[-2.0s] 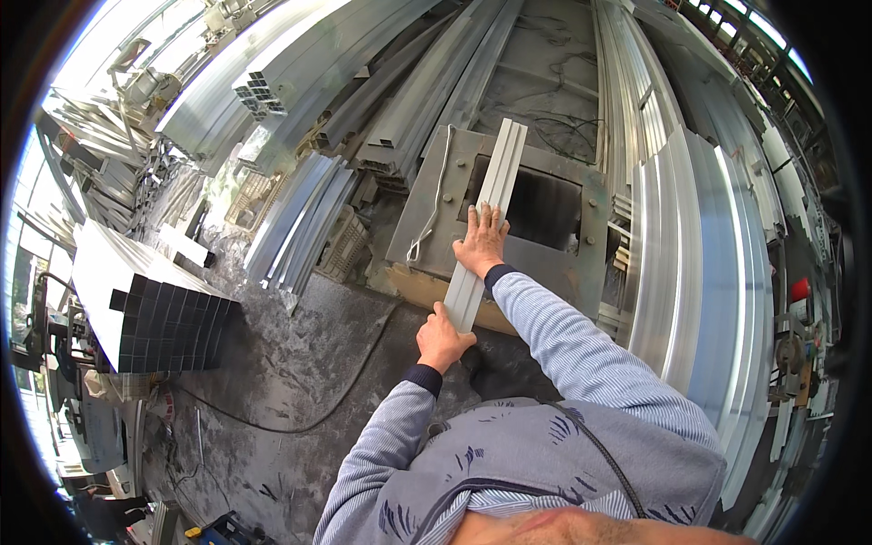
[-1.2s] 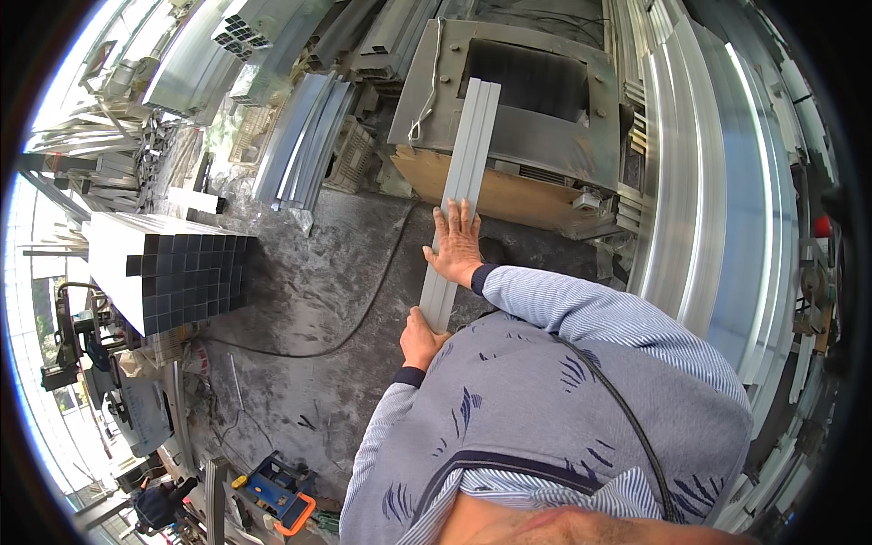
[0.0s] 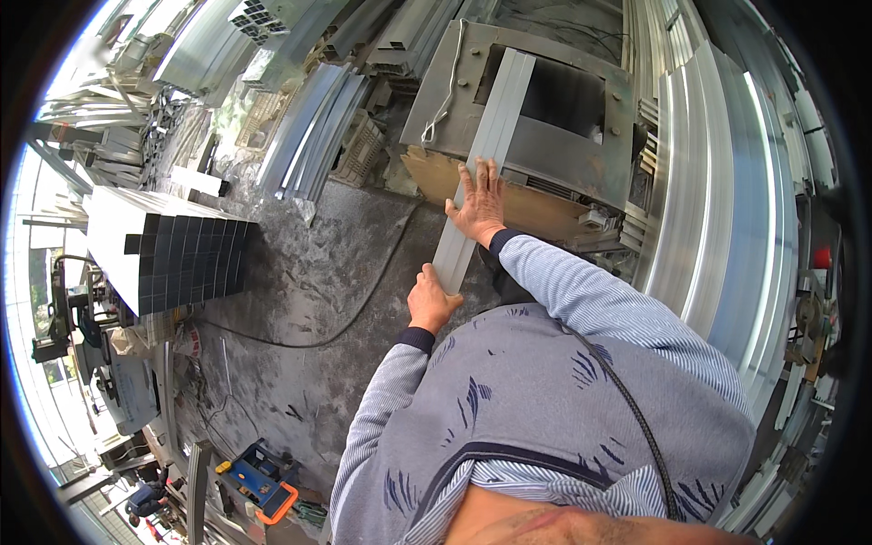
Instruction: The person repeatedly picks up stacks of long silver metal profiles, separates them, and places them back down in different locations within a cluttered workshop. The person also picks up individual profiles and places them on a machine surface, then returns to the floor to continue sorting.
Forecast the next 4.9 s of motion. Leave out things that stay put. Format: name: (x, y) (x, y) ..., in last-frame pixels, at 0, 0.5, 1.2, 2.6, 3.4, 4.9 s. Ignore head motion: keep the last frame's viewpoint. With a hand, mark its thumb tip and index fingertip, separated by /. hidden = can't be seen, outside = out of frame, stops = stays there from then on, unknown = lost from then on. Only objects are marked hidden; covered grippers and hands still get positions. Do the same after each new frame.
grooved silver aluminum profile: (482, 169) (449, 280) (371, 399) outside (417, 531) (408, 541)
left hand: (458, 295)/(432, 272) (441, 351)/(418, 328) (432, 419)/(403, 413) (425, 516)/(439, 517) (437, 503)/(450, 508) (441, 492)/(448, 492)
right hand: (452, 202)/(464, 166) (441, 260)/(455, 222) (384, 292)/(382, 293) (403, 458)/(404, 454) (408, 469)/(407, 465) (437, 433)/(438, 424)

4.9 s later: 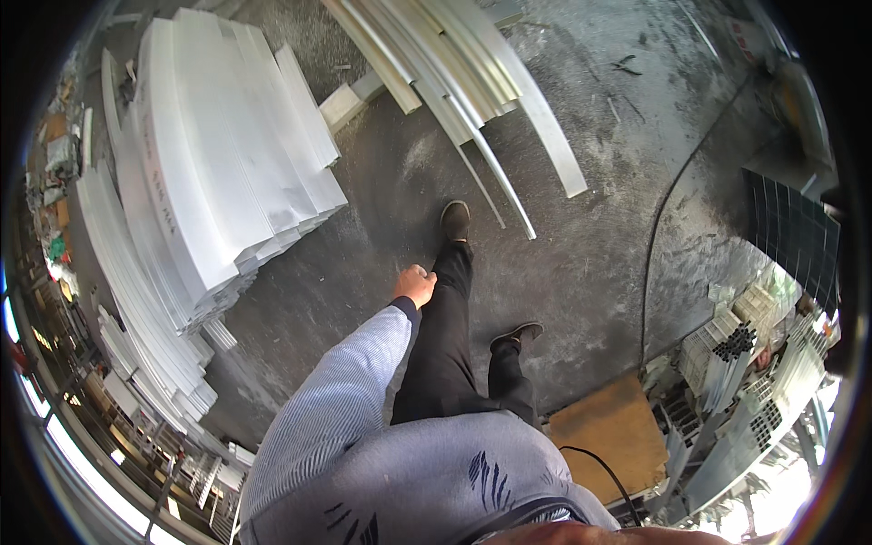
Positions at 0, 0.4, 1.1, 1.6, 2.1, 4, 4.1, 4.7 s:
left hand: (431, 273)/(421, 274) (449, 322)/(441, 330) (624, 349)/(618, 338) (699, 344)/(696, 333) (706, 381)/(706, 374) (726, 357)/(735, 354) (725, 358)/(735, 354) (726, 369)/(732, 362)
right hand: (548, 371)/(550, 364) (541, 433)/(545, 426) (547, 446)/(549, 439) (644, 465)/(647, 461) (666, 464)/(670, 462) (664, 472)/(666, 471) stops

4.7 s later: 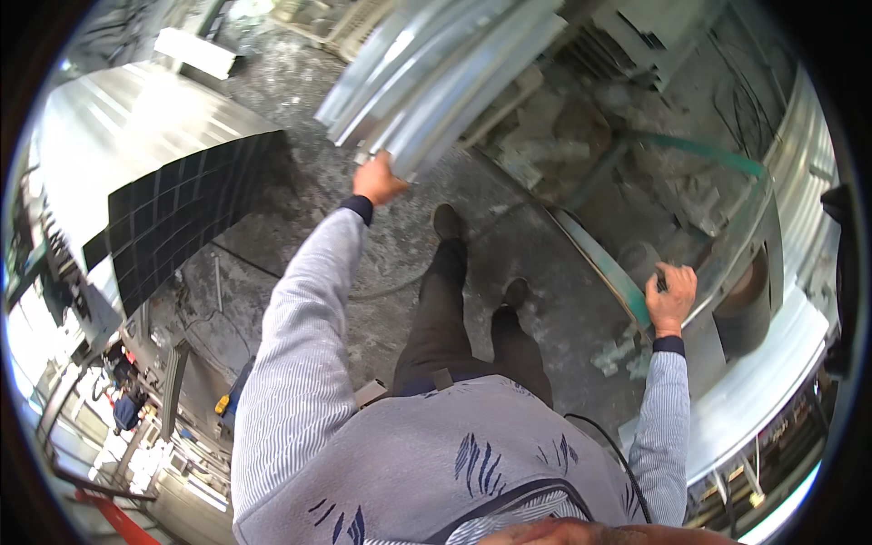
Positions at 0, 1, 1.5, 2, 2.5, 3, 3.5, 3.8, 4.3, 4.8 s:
grooved silver aluminum profile: (436, 84) (656, 332) (606, 383) (637, 438) (681, 392) (711, 351) (706, 360) (711, 355) (720, 351) (735, 325)
left hand: (403, 184)/(388, 163) (548, 419)/(526, 398) (533, 436)/(503, 414) (543, 452)/(526, 457) (586, 445)/(582, 412) (638, 417)/(635, 403) (648, 406)/(643, 390) (651, 393)/(650, 379) (659, 393)/(656, 382) (691, 374)/(686, 356)
right hand: (657, 275)/(660, 268) (569, 412)/(560, 378) (537, 422)/(552, 391) (556, 457)/(559, 429) (630, 419)/(626, 393) (677, 368)/(670, 357) (702, 343)/(687, 337) (720, 341)/(747, 321) (705, 328)/(737, 311) (730, 299)/(754, 280)

